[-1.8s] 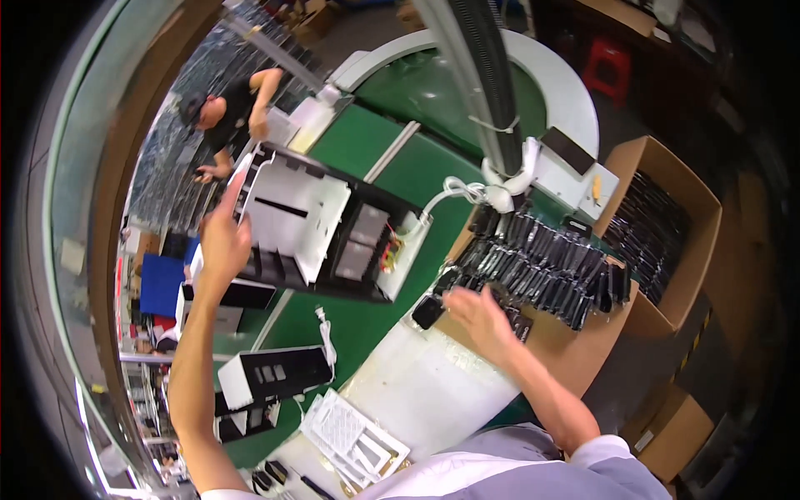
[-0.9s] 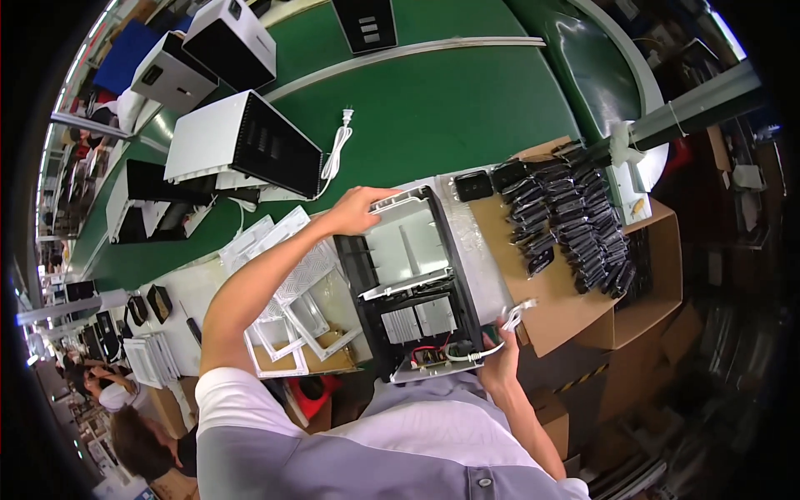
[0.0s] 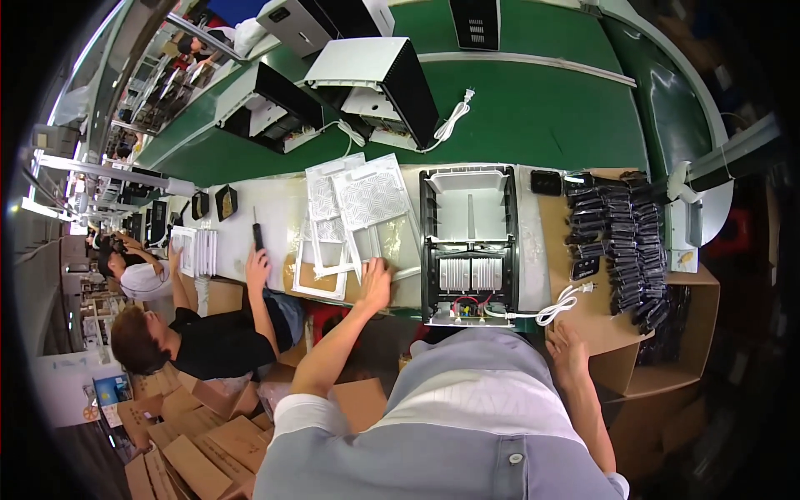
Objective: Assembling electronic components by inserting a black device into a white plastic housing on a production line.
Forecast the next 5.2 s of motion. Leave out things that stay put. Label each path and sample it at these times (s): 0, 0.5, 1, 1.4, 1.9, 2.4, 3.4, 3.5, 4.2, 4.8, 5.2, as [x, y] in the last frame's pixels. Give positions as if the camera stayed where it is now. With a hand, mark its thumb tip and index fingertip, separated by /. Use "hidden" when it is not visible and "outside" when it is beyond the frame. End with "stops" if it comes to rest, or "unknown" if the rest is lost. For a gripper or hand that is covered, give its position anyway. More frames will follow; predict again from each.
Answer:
white and black appliance housing: [469, 244] [469, 244] [469, 244] [469, 244] [469, 244] [469, 244] [457, 251] [452, 247] [504, 278] stops
white patterned grille panel: [378, 215] [320, 206] [475, 233] [477, 247] [479, 241] [496, 252] hidden hidden hidden hidden hidden
black control panel: [584, 267] [584, 267] [584, 267] [584, 267] [584, 267] [584, 267] [618, 328] [617, 333] [544, 374] [546, 358] [545, 358]
left hand: [397, 283]/[394, 270] [252, 216]/[248, 200] [420, 148]/[419, 132] [462, 175]/[465, 165] [474, 176]/[478, 157] [470, 203]/[483, 178] [418, 225]/[427, 201] [415, 214]/[425, 191] [523, 365]/[531, 352] [522, 340]/[518, 333] [537, 324]/[537, 323]
right hand: [566, 326]/[560, 322] [524, 293]/[527, 277] [516, 317]/[504, 321] [497, 325]/[482, 334] [488, 319]/[498, 315] [460, 295]/[475, 275] [609, 341]/[603, 307] [609, 348]/[600, 312] [583, 379]/[509, 367] [578, 354]/[560, 349] [546, 366]/[536, 367]

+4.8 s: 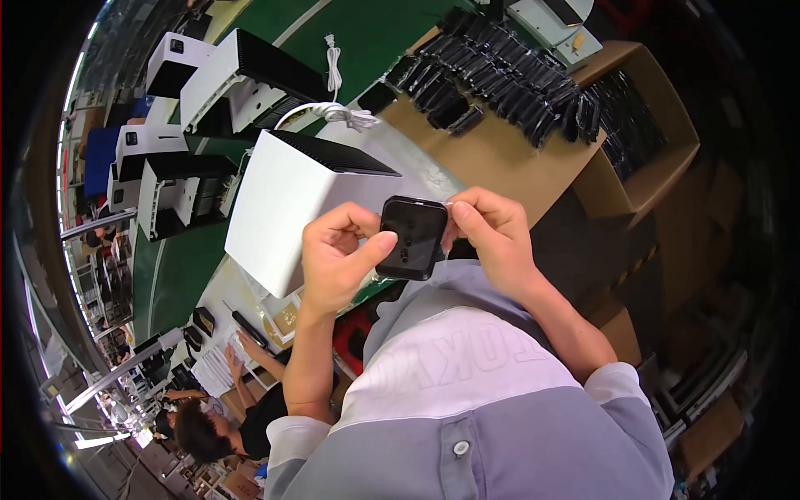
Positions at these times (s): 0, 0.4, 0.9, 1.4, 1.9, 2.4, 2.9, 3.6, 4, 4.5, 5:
white and black appliance housing: [306, 206] [306, 206] [306, 206] [306, 206] [306, 206] [306, 206] [306, 206] [287, 222] [303, 231] [300, 234] [291, 238]
black control panel: [411, 237] [406, 238] [400, 277] [380, 258] [379, 240] [388, 239] [380, 262] [411, 245] [357, 228] [337, 233] [333, 233]
left hand: [390, 238]/[379, 235] [369, 217]/[384, 215] [364, 242]/[376, 258] [333, 211]/[355, 228] [326, 200]/[351, 214] [331, 204]/[354, 217] [329, 225]/[351, 242] [246, 184]/[254, 192] [241, 219]/[262, 218] [245, 222]/[264, 225] [250, 222]/[262, 218]
right hand: [457, 207]/[442, 217] [438, 243]/[434, 250] [441, 240]/[431, 248] [419, 276]/[426, 286] [419, 283]/[429, 295] [431, 237]/[420, 238] [418, 223]/[415, 249] [423, 241]/[424, 259] [361, 225]/[373, 237] [338, 233]/[354, 240] [336, 234]/[361, 238]

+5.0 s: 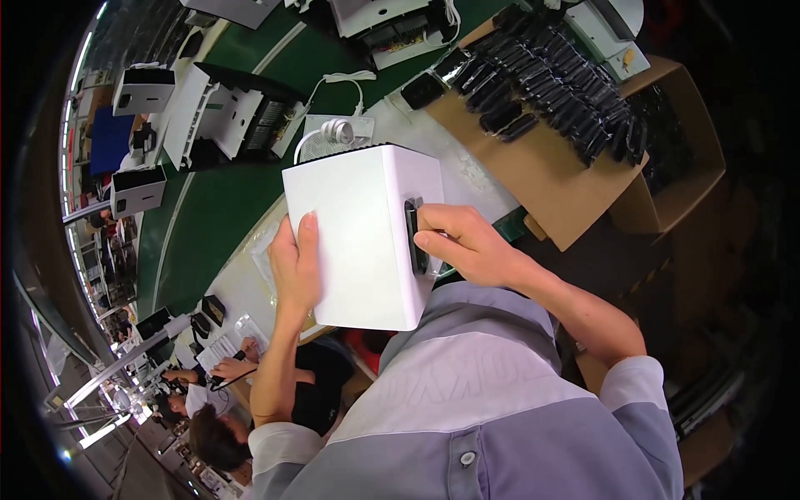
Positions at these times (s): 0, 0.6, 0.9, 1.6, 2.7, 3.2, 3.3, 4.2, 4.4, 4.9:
white and black appliance housing: [360, 235] [361, 229] [365, 227] [390, 223] [147, 173] outside outside outside stops
black control panel: [415, 235] [414, 216] [420, 218] hidden [175, 158] outside outside outside stops
white and black appliance housing: [228, 116] [228, 116] [228, 116] [228, 116] [314, 92] [353, 97] [355, 95] [295, 21] [293, 32] [255, 106]
left hand: [308, 213]/[316, 209] [306, 209]/[321, 209] [306, 209]/[325, 216] [351, 206]/[351, 210] [119, 179]/[125, 182] outside outside [296, 74]/[278, 21] [247, 47]/[253, 14] [160, 113]/[164, 94]
right hand: [419, 236]/[441, 241] [419, 244]/[444, 244] [423, 261]/[441, 259] [453, 138]/[445, 109] [340, 112]/[337, 118] [390, 154]/[388, 151] [389, 154]/[388, 151] [353, 47]/[330, 66] [413, 117]/[399, 126] [390, 98]/[361, 107]

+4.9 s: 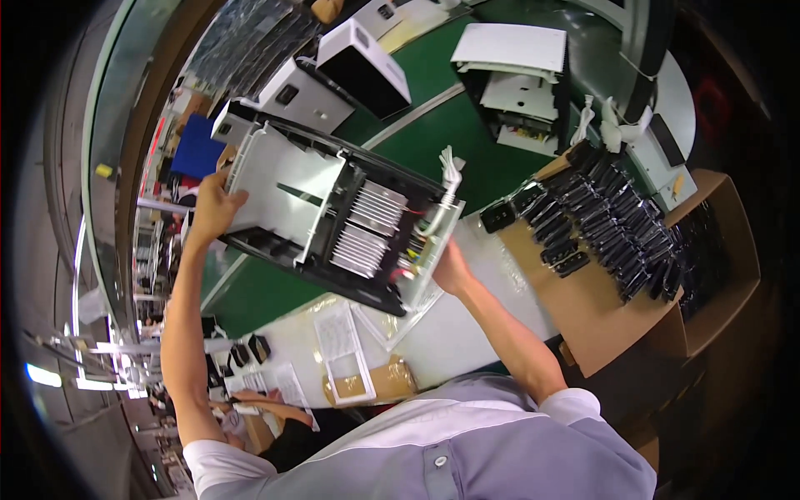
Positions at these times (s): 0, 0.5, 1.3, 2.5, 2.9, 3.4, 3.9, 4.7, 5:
white and black appliance housing: [335, 212] [474, 325] [509, 333] [478, 324] [483, 325] [486, 325] [483, 327] [489, 318] [492, 317]
white patterned grille panel: [394, 319] [394, 319] [400, 285] [480, 331] [481, 329] [484, 327] [479, 330] [482, 324] [447, 298]
left hand: [250, 192]/[256, 174] [419, 278]/[428, 262] [415, 319]/[405, 313] [427, 272]/[423, 250] [436, 266]/[438, 256] [461, 258]/[455, 244] [452, 255]/[442, 249] [454, 253]/[449, 243] [441, 274]/[447, 268]
right hand: [452, 226]/[427, 228] [562, 357]/[556, 344] [568, 364]/[547, 350] [558, 371]/[553, 355] [521, 384]/[511, 394] [519, 388]/[534, 384] [483, 381]/[500, 361] [545, 365]/[525, 350] [502, 372]/[531, 352]

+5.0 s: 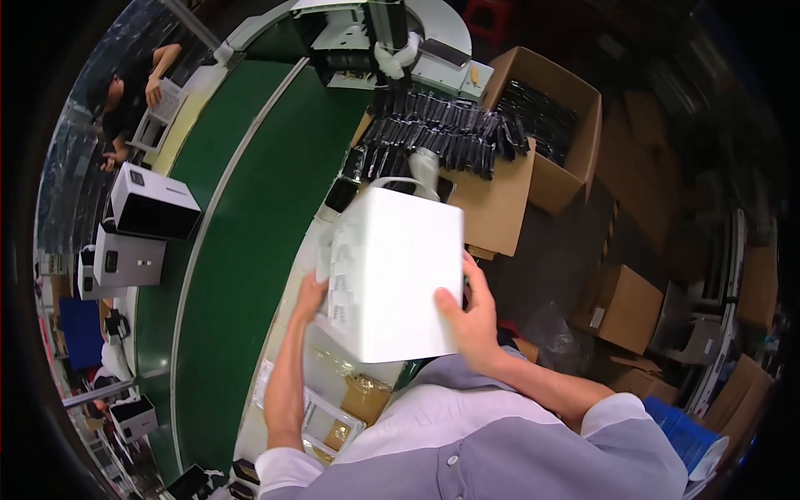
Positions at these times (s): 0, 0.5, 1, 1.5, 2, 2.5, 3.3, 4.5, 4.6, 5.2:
white and black appliance housing: [394, 272] [308, 305] [313, 310] [315, 295] [315, 295] [315, 295] [315, 295] [314, 320] [314, 319] [307, 318]
black control panel: [444, 189] [444, 189] [434, 197] [472, 221] [455, 209] [432, 222] [377, 246] [329, 269] [329, 270] [319, 271]
left hand: [328, 277]/[330, 270] [271, 315]/[236, 287] [268, 329]/[235, 309] [453, 217]/[433, 188] [436, 233]/[426, 219] [409, 248]/[403, 237] [282, 324]/[245, 301] [264, 309]/[243, 302] stops
right hand: [434, 291]/[445, 261] [377, 298]/[381, 268] [442, 200]/[449, 205] [484, 228]/[482, 237] [471, 189]/[458, 187] [458, 195]/[448, 186] [383, 246]/[396, 254] [341, 287]/[355, 284] [342, 287]/[356, 284] [333, 292]/[353, 285]

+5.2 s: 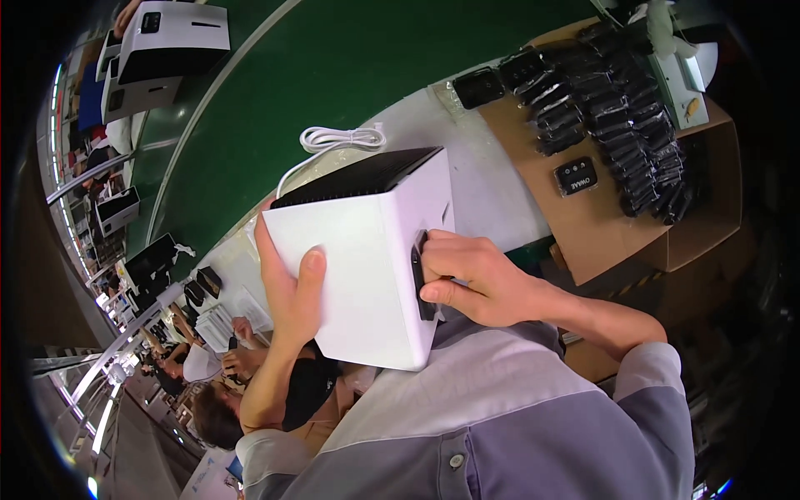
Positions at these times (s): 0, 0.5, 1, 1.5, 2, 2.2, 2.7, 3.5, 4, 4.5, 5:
white and black appliance housing: [360, 256] [362, 259] [365, 251] [363, 243] outside outside outside outside outside stops
black control panel: [422, 275] [426, 273] [418, 261] [407, 252] [431, 12] outside hidden hidden hidden hidden hidden
white and black appliance housing: outside outside outside outside outside outside outside outside [284, 166] [400, 197] [425, 176]
left hand: [315, 249]/[276, 197] [313, 237]/[280, 187] [314, 237]/[295, 196] [298, 268]/[307, 251] outside unknown
right hand: [420, 297]/[445, 285] [426, 308]/[447, 300] [545, 185]/[543, 126] [472, 210]/[473, 204] [479, 198]/[480, 198] [473, 205]/[474, 205] [473, 218]/[476, 217] [493, 218]/[487, 207] [510, 102]/[429, 111] [521, 211]/[523, 201] [523, 201]/[525, 188]

